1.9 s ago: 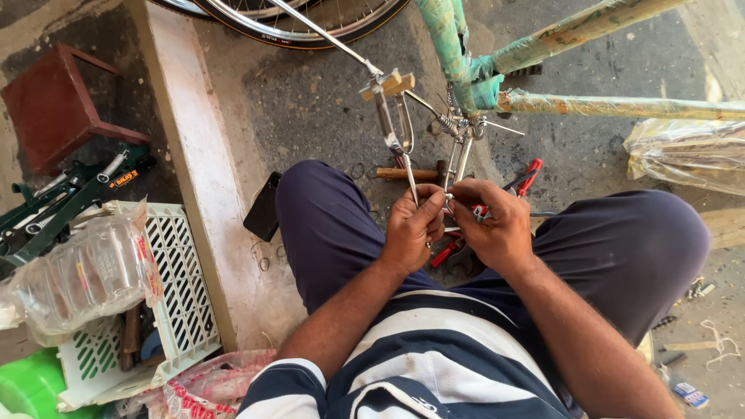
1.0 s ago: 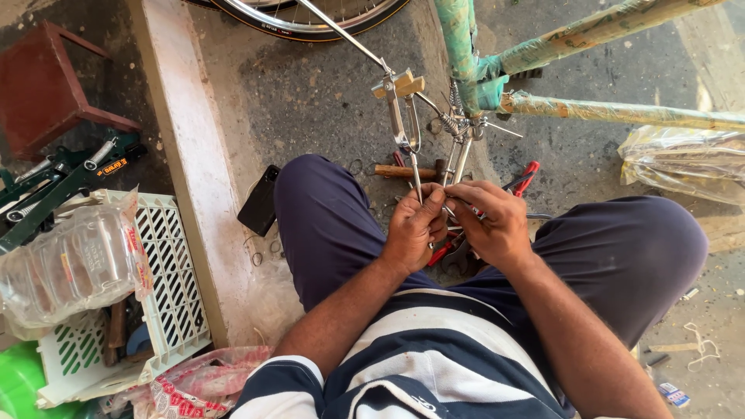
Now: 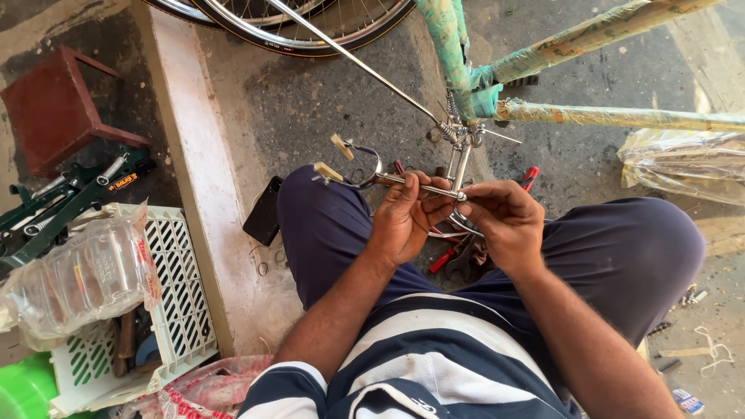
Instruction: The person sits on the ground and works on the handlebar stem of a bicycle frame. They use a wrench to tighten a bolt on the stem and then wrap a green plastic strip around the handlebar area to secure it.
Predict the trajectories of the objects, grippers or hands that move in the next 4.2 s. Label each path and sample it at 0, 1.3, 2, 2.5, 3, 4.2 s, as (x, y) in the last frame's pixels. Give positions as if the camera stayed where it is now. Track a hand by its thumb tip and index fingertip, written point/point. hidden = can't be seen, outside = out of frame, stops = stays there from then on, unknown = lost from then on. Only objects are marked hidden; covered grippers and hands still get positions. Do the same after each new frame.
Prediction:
chrome U-shaped brake stirrup with pads: (378, 177) (294, 104) (373, 72) (385, 71) (399, 77) (395, 88)
long curved chrome rod with spring: (343, 51) (302, 42) (284, 92) (268, 92) (278, 102) (268, 98)
left hand: (408, 179)/(426, 181) (337, 102)/(342, 103) (411, 84)/(411, 86) (417, 86)/(419, 88) (429, 91)/(427, 97) (430, 96)/(428, 100)
right hand: (466, 208)/(471, 194) (400, 149)/(414, 116) (425, 140)/(453, 111) (418, 148)/(451, 107) (417, 150)/(450, 107) (413, 168)/(440, 123)

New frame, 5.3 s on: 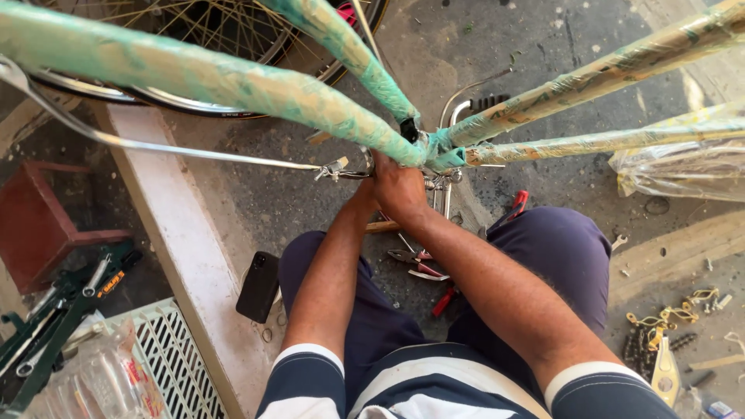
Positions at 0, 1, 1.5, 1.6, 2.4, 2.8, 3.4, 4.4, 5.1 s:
chrome U-shaped brake stirrup with pads: (363, 173) (362, 166) (361, 169) (363, 166) (370, 149) (373, 147) (362, 154) (320, 195) (320, 195)
bicycle frame with green-wrapped fork and handlebar: (438, 149) (438, 149) (438, 149) (438, 149) (438, 149) (438, 149) (438, 149) (401, 172) (404, 152)
left hand: (404, 186)/(400, 165) (404, 196)/(399, 163) (393, 199)/(390, 173) (396, 197)/(392, 170) (403, 181)/(398, 157) (408, 171)/(403, 146) (379, 218)/(377, 199) (299, 87)/(271, 58) (393, 159)/(372, 144)
right hand: (382, 171)/(374, 142) (385, 168)/(380, 150) (383, 170)/(380, 156) (385, 171)/(383, 162) (385, 158)/(385, 144) (389, 156)/(388, 140) (385, 170)/(387, 146) (408, 148)/(404, 146) (400, 144)/(395, 138)

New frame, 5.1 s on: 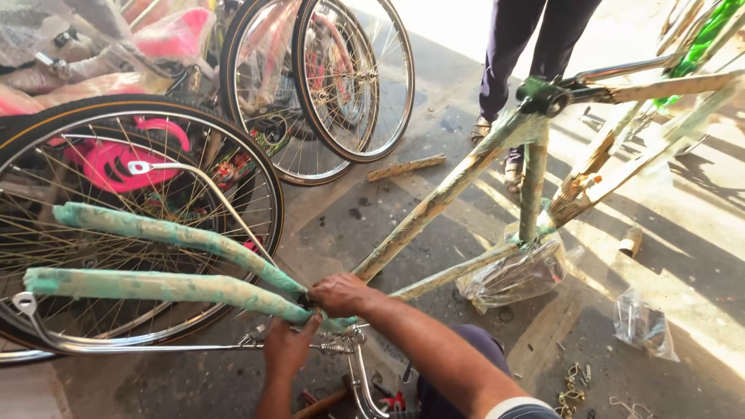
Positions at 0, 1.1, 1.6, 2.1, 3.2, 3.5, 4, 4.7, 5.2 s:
bicycle frame with green-wrapped fork and handlebar: (328, 312) (329, 326) (330, 323) (331, 323) (337, 305) (338, 302) (337, 306) (340, 302) (344, 308)
left hand: (319, 318)/(300, 312) (317, 319)/(312, 325) (313, 315)/(310, 315) (315, 318)/(316, 315) (322, 303)/(326, 307) (324, 302)/(326, 308) (326, 301)/(330, 307) (338, 301)/(328, 302) (337, 306)/(326, 315)
right hand: (322, 305)/(318, 302) (321, 315)/(315, 315) (323, 311)/(318, 310) (321, 308)/(325, 311) (334, 291)/(336, 291) (334, 282)/(332, 278) (338, 291)/(333, 290) (334, 294)/(335, 293) (338, 296)/(338, 296)

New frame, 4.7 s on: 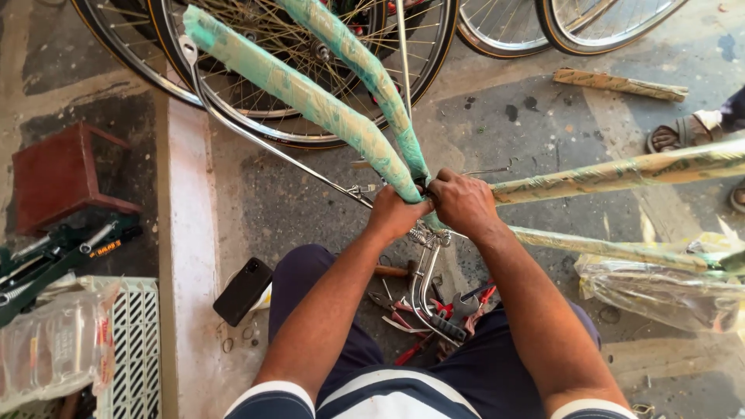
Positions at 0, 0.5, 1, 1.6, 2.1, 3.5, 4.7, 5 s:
left hand: (436, 204)/(425, 198) (431, 207)/(416, 208) (431, 204)/(421, 210) (433, 193)/(428, 201) (434, 192)/(429, 199) (437, 205)/(424, 190) (421, 205)/(419, 197) (421, 205)/(419, 199)
right hand: (434, 194)/(435, 193) (437, 198)/(438, 198) (440, 199)/(435, 197) (694, 162)/(693, 162) (739, 197)/(740, 197) (439, 193)/(439, 194) (432, 186)/(427, 186) (430, 188)/(432, 187)

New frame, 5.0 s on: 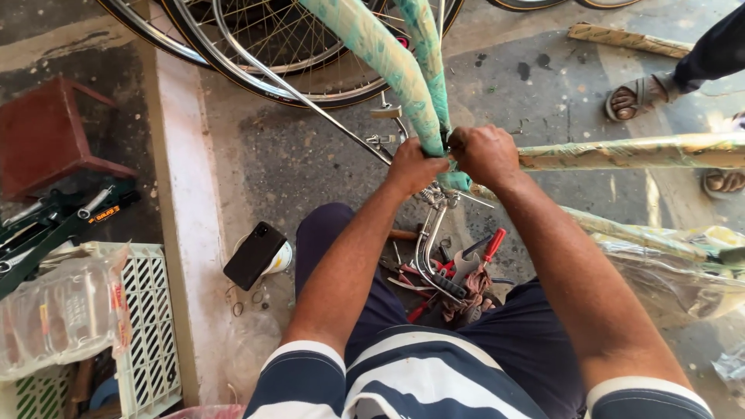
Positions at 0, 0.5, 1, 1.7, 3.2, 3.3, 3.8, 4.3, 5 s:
bicycle frame with green-wrapped fork and handlebar: (452, 168) (453, 166) (453, 166) (452, 166) (449, 168) (451, 168) (456, 164) (480, 167) (480, 167)
left hand: (447, 164)/(444, 158) (445, 164)/(443, 158) (446, 165)/(442, 155) (444, 167)/(441, 161) (444, 166)/(439, 156) (447, 164)/(443, 153) (454, 160)/(446, 146) (454, 258)/(441, 255) (437, 298)/(437, 281)
right hand: (455, 146)/(456, 145) (456, 146)/(457, 145) (461, 146)/(461, 145) (465, 155)/(460, 145) (460, 147)/(460, 149) (460, 147)/(463, 152) (460, 157)/(455, 141) (638, 384)/(644, 375) (569, 370)/(579, 367)

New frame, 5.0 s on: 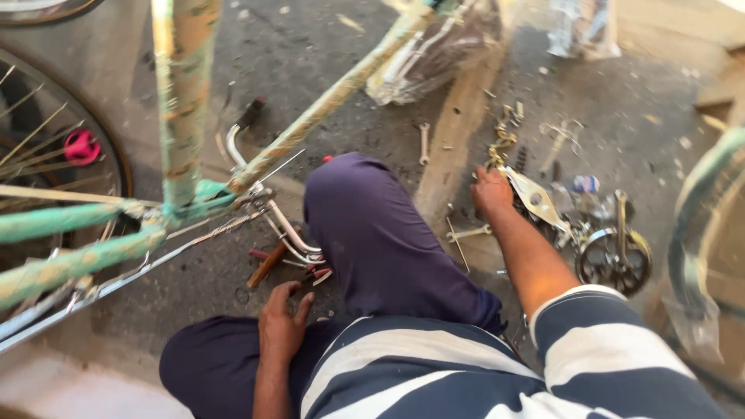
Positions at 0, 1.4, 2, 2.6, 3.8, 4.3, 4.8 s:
small brass clips with bolts: (494, 166) (269, 253) (276, 244) (287, 249) (300, 240) stops
left hand: (310, 295)/(298, 283) (276, 251)/(284, 246) (277, 247)/(276, 232) (281, 247)/(278, 230) (300, 263)/(282, 238) (305, 258)/(288, 236) (308, 253)/(287, 234)
right hand: (474, 185)/(478, 173) (297, 259)/(290, 253) (308, 250)/(300, 242) (315, 257)/(299, 244) (311, 248)/(314, 235) (312, 250)/(314, 232) (317, 245)/(322, 222)

